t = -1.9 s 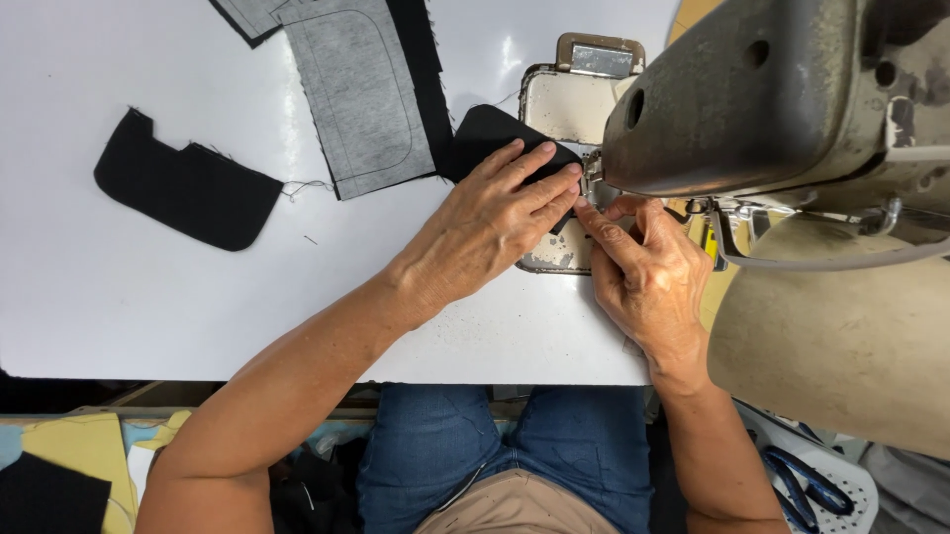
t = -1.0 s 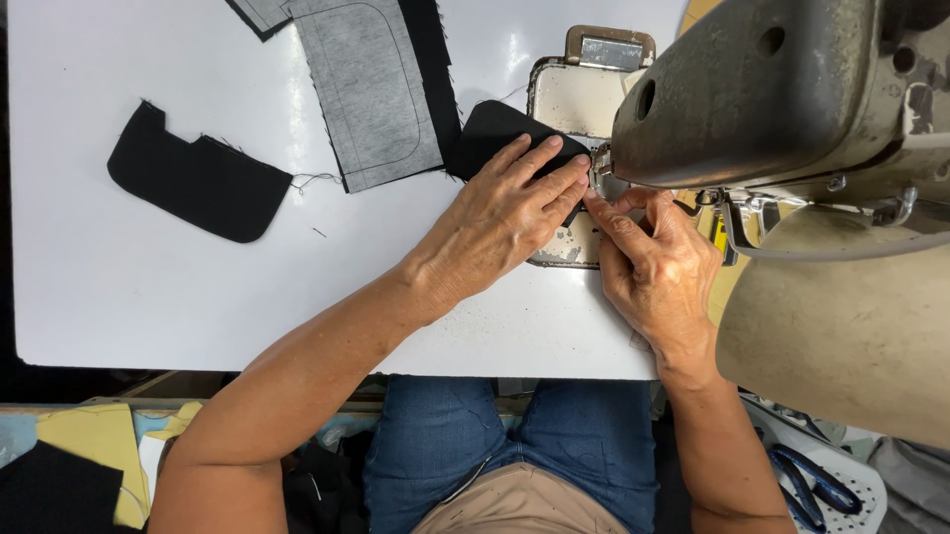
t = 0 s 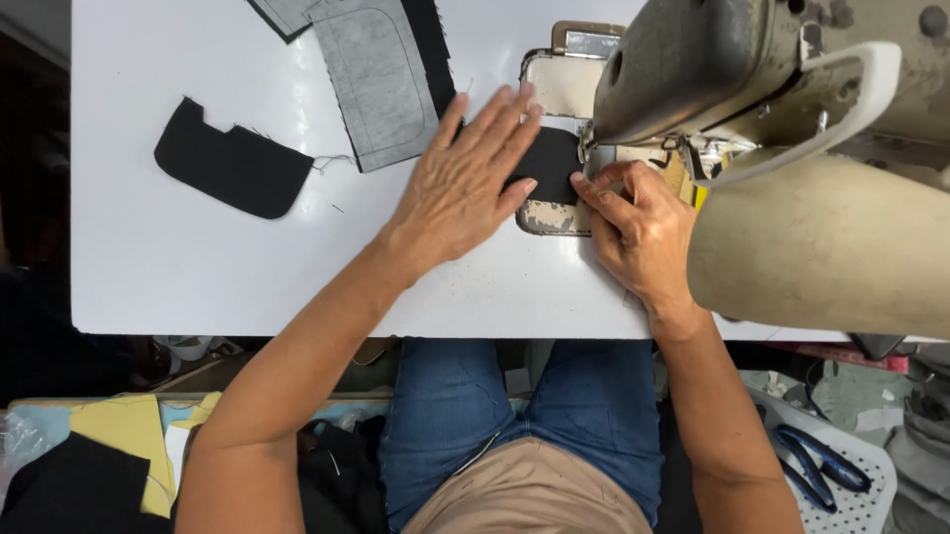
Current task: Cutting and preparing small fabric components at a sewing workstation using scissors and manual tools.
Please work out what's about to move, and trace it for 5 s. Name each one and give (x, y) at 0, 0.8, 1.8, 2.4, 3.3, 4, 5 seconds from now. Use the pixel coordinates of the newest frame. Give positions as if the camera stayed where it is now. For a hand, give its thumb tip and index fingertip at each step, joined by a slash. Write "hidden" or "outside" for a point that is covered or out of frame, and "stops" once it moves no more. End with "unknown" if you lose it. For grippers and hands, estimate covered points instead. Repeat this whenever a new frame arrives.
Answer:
black rounded fabric flap: (527, 160) (539, 173) (533, 167) (535, 169) (547, 165) (543, 164) (519, 161)
yellow and black screwdriver: (699, 193) hidden (668, 303) (563, 300) (557, 241) (556, 272) hidden
left hand: (533, 181)/(539, 105) (565, 122)/(566, 118) (554, 145)/(567, 143) (554, 146)/(571, 144) (566, 153)/(578, 168) (567, 162)/(581, 188) (562, 193)/(562, 212)
right hand: (603, 184)/(572, 178) (700, 267)/(691, 223) (644, 313)/(638, 271) (557, 308)/(549, 264) (556, 238)/(552, 215) (556, 274)/(551, 246) (597, 210)/(583, 183)

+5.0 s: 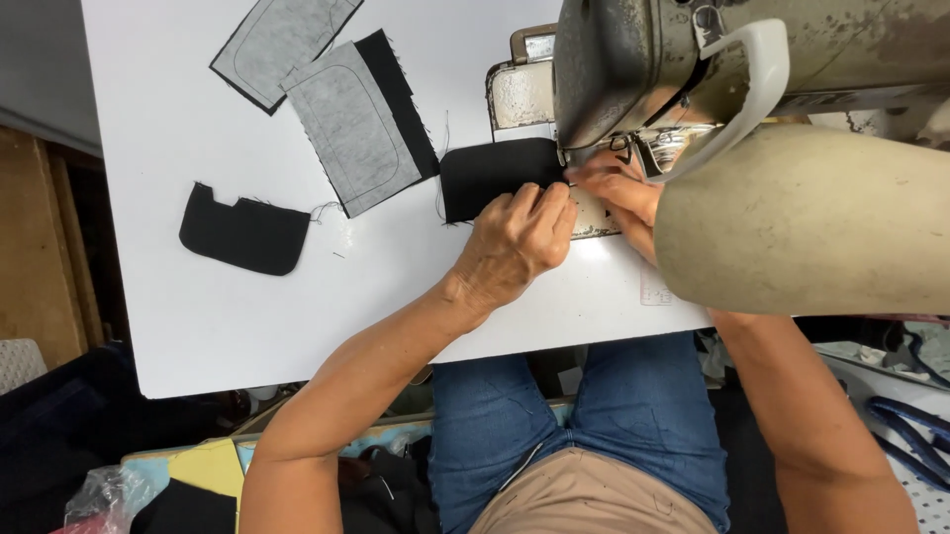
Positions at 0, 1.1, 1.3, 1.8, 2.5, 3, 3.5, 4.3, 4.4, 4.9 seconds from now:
black rounded fabric flap: (502, 178) (491, 182) (492, 179) (499, 180) (501, 179) (498, 171) (495, 151) (496, 127) stops
grey interfaced fabric piece with wide black border: (361, 123) (361, 123) (361, 123) (361, 123) (361, 123) (361, 123) (361, 123) (361, 123) (361, 123) (327, 102)
left hand: (547, 203)/(552, 220) (547, 187)/(544, 204) (543, 200)/(543, 211) (491, 269)/(474, 194) (480, 273)/(477, 202) (478, 263)/(469, 193) (480, 247)/(467, 176) (397, 164)/(408, 135) (338, 134)/(340, 101) (319, 103)/(236, 58)
right hand: (593, 211)/(572, 186) (564, 207)/(540, 195) (577, 214)/(548, 203) (596, 239)/(552, 215) (587, 226)/(556, 216) (580, 201)/(556, 193) (584, 184)/(552, 170) (600, 190)/(570, 179) (600, 188)/(568, 179) (543, 304)/(526, 291)

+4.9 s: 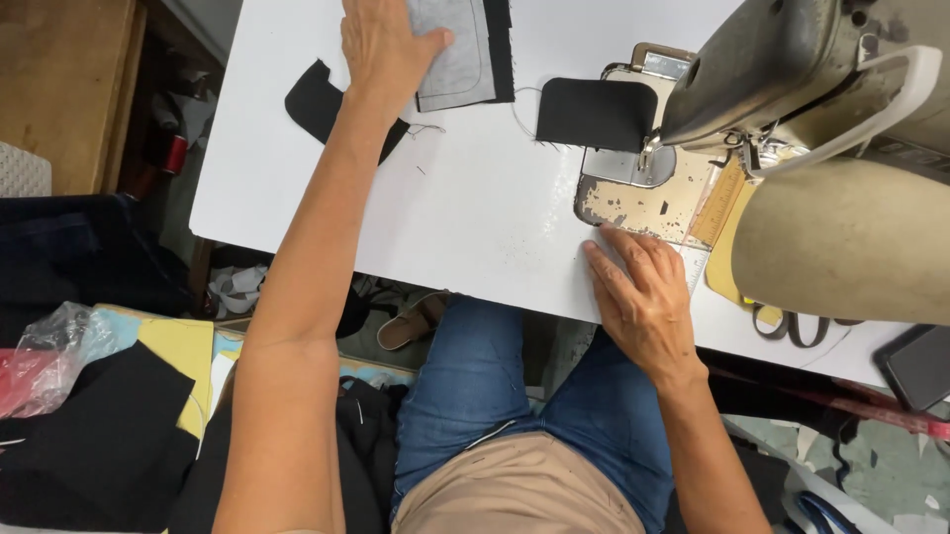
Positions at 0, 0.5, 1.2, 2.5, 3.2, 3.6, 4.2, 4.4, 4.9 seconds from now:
grey interfaced fabric piece with wide black border: (457, 37) (451, 35) (508, 230) (395, 221) (404, 218) (405, 216) (405, 214) (395, 201) (407, 209)
grey interfaced fabric piece with thin black border: hidden hidden (515, 116) (501, 235) (513, 278) (513, 278) (513, 278) (513, 278) (539, 235)
large tailor's scissors: (790, 316) (790, 316) (807, 324) (848, 314) (565, 348) (565, 347) (552, 340) (572, 336) (615, 347)
left hand: (449, 35)/outside (443, 16)/(422, 4) (452, 210)/(486, 173) (471, 270)/(454, 242) (468, 275)/(472, 239) (457, 272)/(470, 237) (460, 270)/(468, 235) (467, 235)/(462, 220) (507, 166)/(509, 178)
right hand: (597, 264)/(588, 247) (602, 267)/(594, 252) (721, 304)/(723, 288) (830, 336)/(846, 323) (618, 395)/(605, 392) (629, 393)/(610, 394) (597, 395)/(592, 390) (621, 396)/(607, 386) (654, 421)/(647, 405)

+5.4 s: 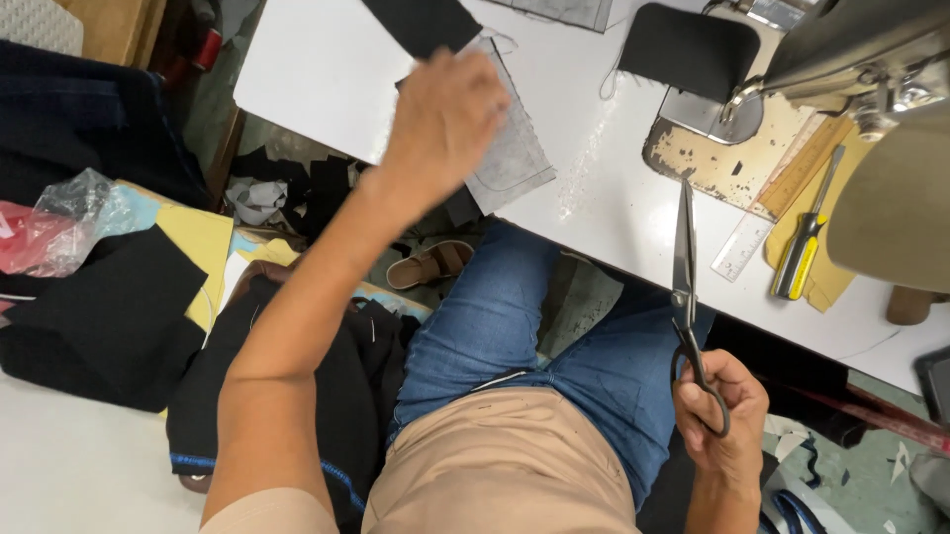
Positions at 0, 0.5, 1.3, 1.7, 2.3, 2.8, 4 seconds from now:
grey interfaced fabric piece with wide black border: (490, 133) (560, 177) (543, 169) (543, 169) (543, 169) (533, 175) (595, 190)
large tailor's scissors: (684, 309) (680, 338) (644, 347) (657, 365) (640, 354) (620, 334) (630, 337)
left hand: (499, 98)/(493, 113) (548, 226)/(578, 230) (577, 290)/(589, 281) (573, 281)/(587, 272) (543, 244)/(563, 223) (514, 226)/(542, 223) (629, 231)/(607, 202)
right hand: (681, 384)/(686, 381) (671, 418)/(681, 400) (664, 419)/(650, 422) (736, 422)/(680, 448) (714, 412)/(661, 438) (651, 406)/(624, 417) (601, 405)/(624, 423)

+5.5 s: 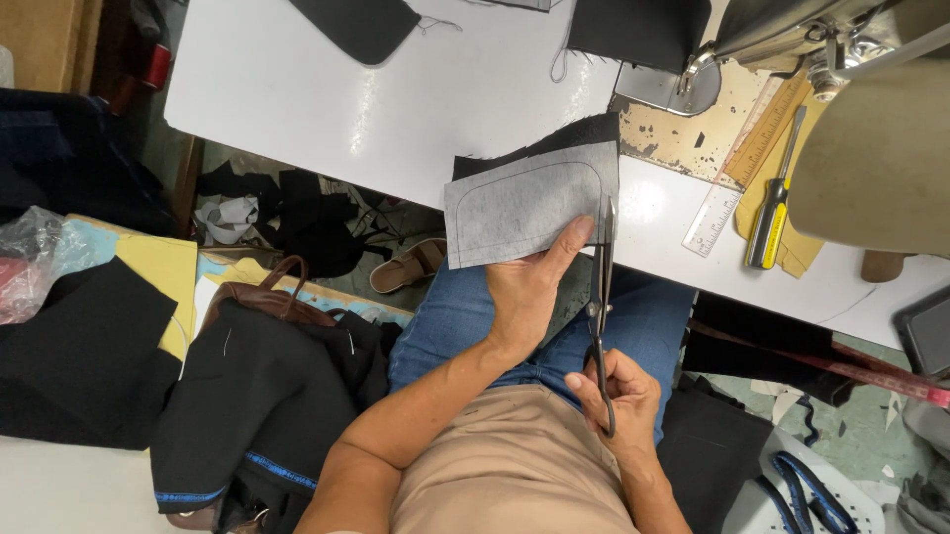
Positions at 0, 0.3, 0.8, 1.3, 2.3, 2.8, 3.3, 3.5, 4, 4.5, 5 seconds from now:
grey interfaced fabric piece with wide black border: (533, 194) (536, 192) (552, 208) (555, 205) (545, 200) (540, 200) (539, 205) (538, 202) (531, 190) stops
left hand: (589, 229)/(577, 212) (586, 227)/(554, 201) (594, 226)/(565, 200) (595, 226)/(562, 196) (581, 223)/(557, 202) (586, 223)/(560, 200) (586, 227)/(559, 207) (584, 228)/(565, 210) (578, 229)/(562, 195) (581, 233)/(565, 200) (574, 234)/(558, 195)

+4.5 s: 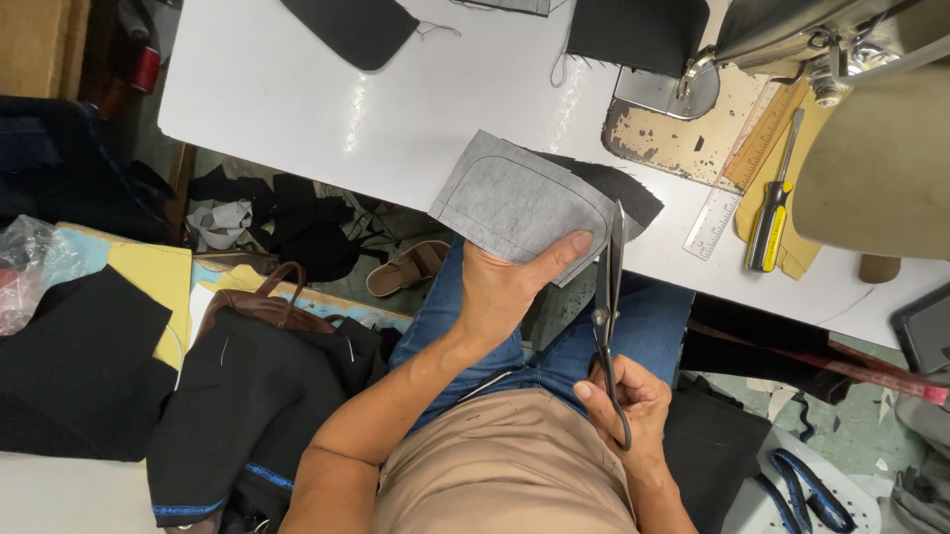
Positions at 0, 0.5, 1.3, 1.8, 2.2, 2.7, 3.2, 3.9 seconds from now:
grey interfaced fabric piece with wide black border: (536, 205) (532, 202) (527, 197) (516, 193) (517, 191) (528, 203) (528, 201) (541, 224)
left hand: (585, 239)/(568, 206) (578, 241)/(560, 201) (561, 243)/(548, 217) (552, 234)/(544, 216) (551, 233)/(543, 215) (562, 240)/(554, 223) (561, 236)/(547, 234) (567, 230)/(556, 223)

